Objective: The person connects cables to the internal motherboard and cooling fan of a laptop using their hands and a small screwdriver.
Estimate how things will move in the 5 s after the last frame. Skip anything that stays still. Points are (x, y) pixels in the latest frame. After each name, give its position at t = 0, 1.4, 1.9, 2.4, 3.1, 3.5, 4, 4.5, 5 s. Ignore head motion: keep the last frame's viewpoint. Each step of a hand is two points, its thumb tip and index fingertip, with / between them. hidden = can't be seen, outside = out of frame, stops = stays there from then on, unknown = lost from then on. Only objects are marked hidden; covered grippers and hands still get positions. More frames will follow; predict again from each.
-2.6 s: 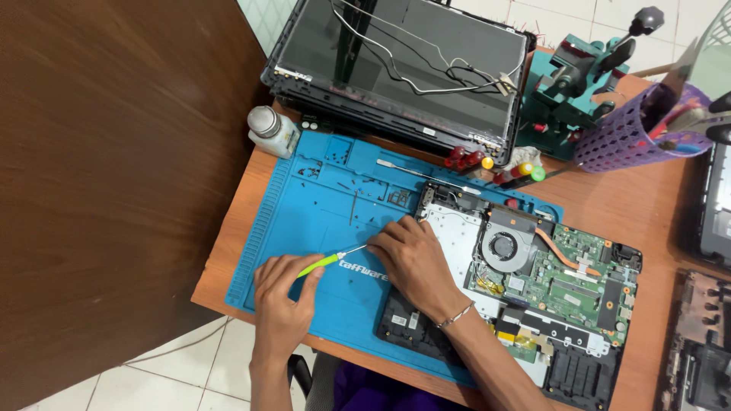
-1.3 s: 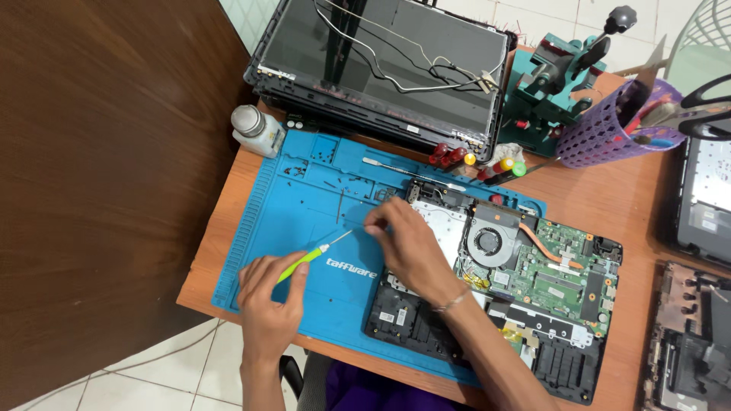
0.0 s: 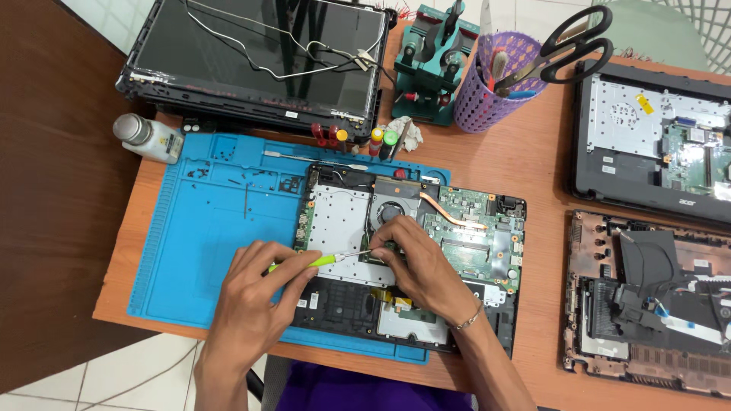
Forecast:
left hand: (310, 274)/(315, 254) (397, 241)/(393, 243) (397, 249)/(415, 229) (398, 247)/(408, 234) (402, 251)/(406, 240) (404, 251)/(412, 237) (405, 248)/(408, 236) (406, 251)/(410, 239) (406, 254)/(407, 246)
right hand: (373, 255)/(379, 247) (448, 249)/(416, 227) (448, 250)/(419, 229) (446, 250)/(420, 228) stops

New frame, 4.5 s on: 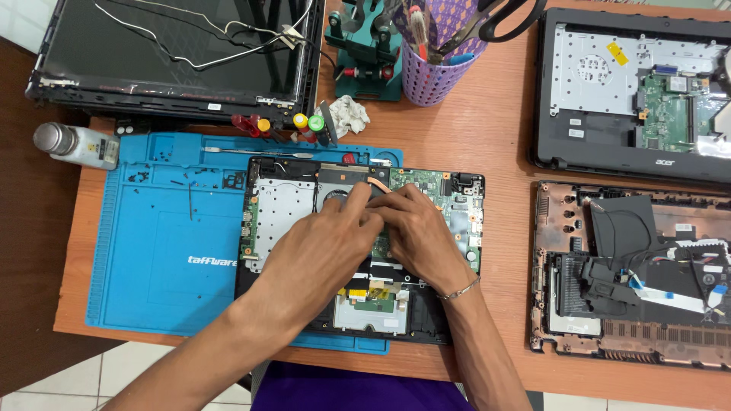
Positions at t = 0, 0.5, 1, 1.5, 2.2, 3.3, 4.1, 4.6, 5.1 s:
lime green precision screwdriver: hidden hidden hidden hidden hidden (299, 222) (244, 239) (184, 275) (206, 290)
left hand: (345, 240)/(348, 228) (346, 244)/(345, 235) (346, 238)/(346, 229) (347, 233)/(346, 219) (342, 234)/(343, 222) (296, 235)/(283, 228) (238, 249)/(231, 237) (196, 294)/(183, 280) (209, 298)/(206, 292)
right hand: (394, 228)/(371, 216) (397, 231)/(371, 213) (399, 231)/(373, 214) (399, 234)/(376, 219) (400, 233)/(375, 215) (396, 232)/(370, 224) (399, 241)/(364, 233) (356, 229)/(352, 206) (348, 230)/(349, 189)

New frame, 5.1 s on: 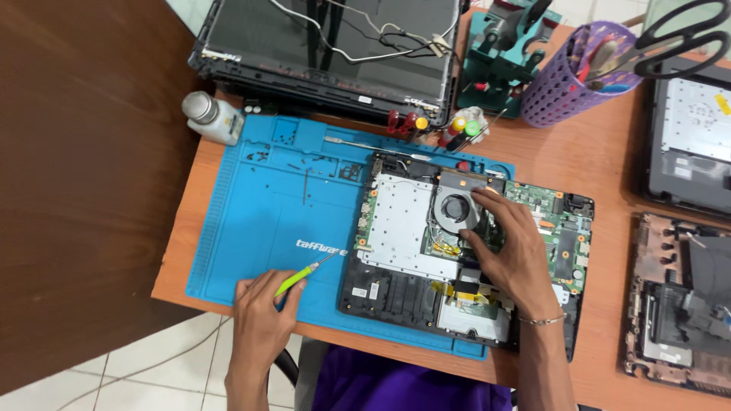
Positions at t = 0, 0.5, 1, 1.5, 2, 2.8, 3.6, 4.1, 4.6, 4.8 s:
lime green precision screwdriver: (299, 275) (302, 212) (287, 195) (287, 187) (291, 196) (355, 248) (277, 207) (291, 187) (319, 216) (336, 222)
left hand: (303, 283)/(298, 278) (309, 220)/(303, 220) (279, 205)/(282, 199) (284, 197)/(282, 188) (285, 203)/(287, 199) (346, 246)/(344, 247) (266, 210)/(269, 214) (284, 189)/(287, 192) (304, 215)/(308, 221) (321, 219)/(323, 224)
right hand: (462, 234)/(474, 194) (460, 229)/(471, 194) (442, 217)/(449, 186) (426, 210)/(428, 183) (423, 210)/(426, 184) (409, 242)/(409, 233) (338, 202)/(340, 197) (345, 199)/(346, 182) (365, 212)/(365, 198) (381, 219)/(381, 207)

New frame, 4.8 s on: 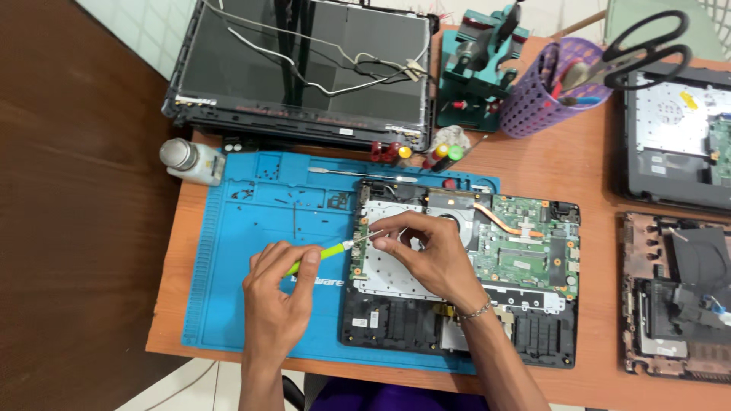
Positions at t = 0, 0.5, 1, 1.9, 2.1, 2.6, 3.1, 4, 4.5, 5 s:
lime green precision screwdriver: (330, 252) (362, 260) (391, 277) (417, 212) (421, 209) hidden hidden hidden (421, 203) (392, 219)
left hand: (315, 251)/(316, 255) (349, 260)/(345, 262) (385, 284)/(380, 276) (414, 215)/(400, 218) (420, 211)/(402, 214) (416, 207)/(428, 193) (422, 210)/(429, 207) (424, 205)/(424, 200) (414, 205)/(411, 194) (391, 223)/(381, 220)
right hand: (374, 243)/(373, 231) (412, 253)/(410, 242) (429, 278)/(425, 267) (456, 252)/(456, 228) (459, 254)/(457, 227) (462, 255)/(462, 227) (462, 255)/(464, 225) (462, 254)/(466, 224) (461, 253)/(463, 223) (447, 242)/(449, 217)

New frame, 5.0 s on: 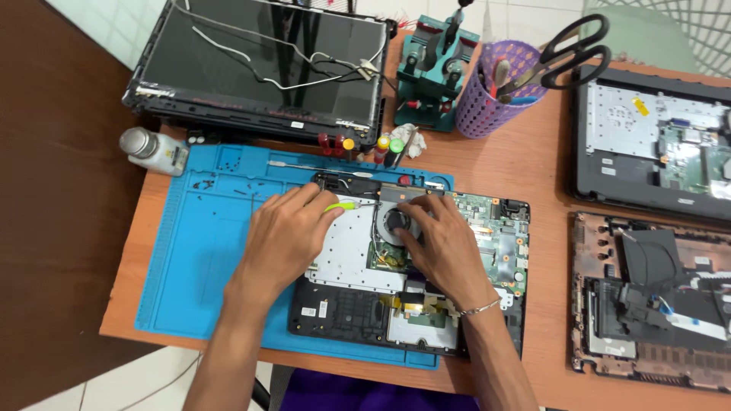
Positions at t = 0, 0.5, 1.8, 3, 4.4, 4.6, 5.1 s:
lime green precision screwdriver: (340, 207) (330, 207) (227, 238) (309, 245) (366, 202) stops
left hand: (338, 210)/(330, 208) (324, 212)/(321, 209) (219, 246)/(221, 244) (300, 250)/(298, 247) (362, 209)/(350, 207) (365, 205)/(353, 204) (366, 205)/(355, 203)
right hand: (400, 232)/(402, 208) (393, 232)/(397, 208) (287, 217)/(288, 211) (370, 240)/(376, 234) (418, 250)/(414, 223) stops

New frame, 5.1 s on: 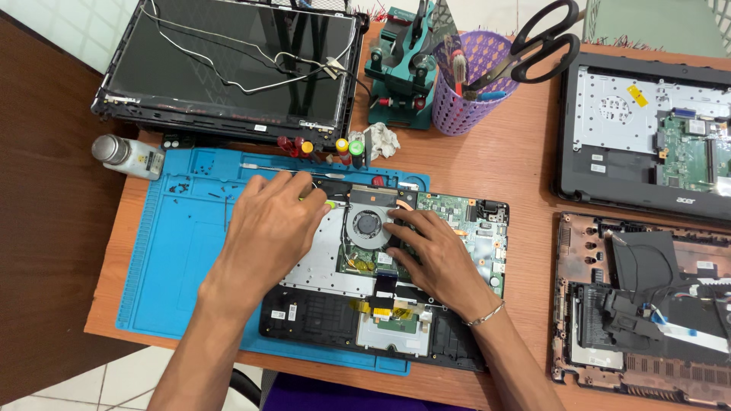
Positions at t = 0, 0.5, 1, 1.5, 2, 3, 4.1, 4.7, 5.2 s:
left hand: (325, 210)/(315, 208) (324, 201)/(327, 196) (349, 205)/(329, 197) (327, 214)/(335, 200) (334, 218)/(342, 205) (335, 212)/(338, 203) (327, 212)/(326, 204) (342, 209)/(347, 199) (341, 214)/(353, 199)

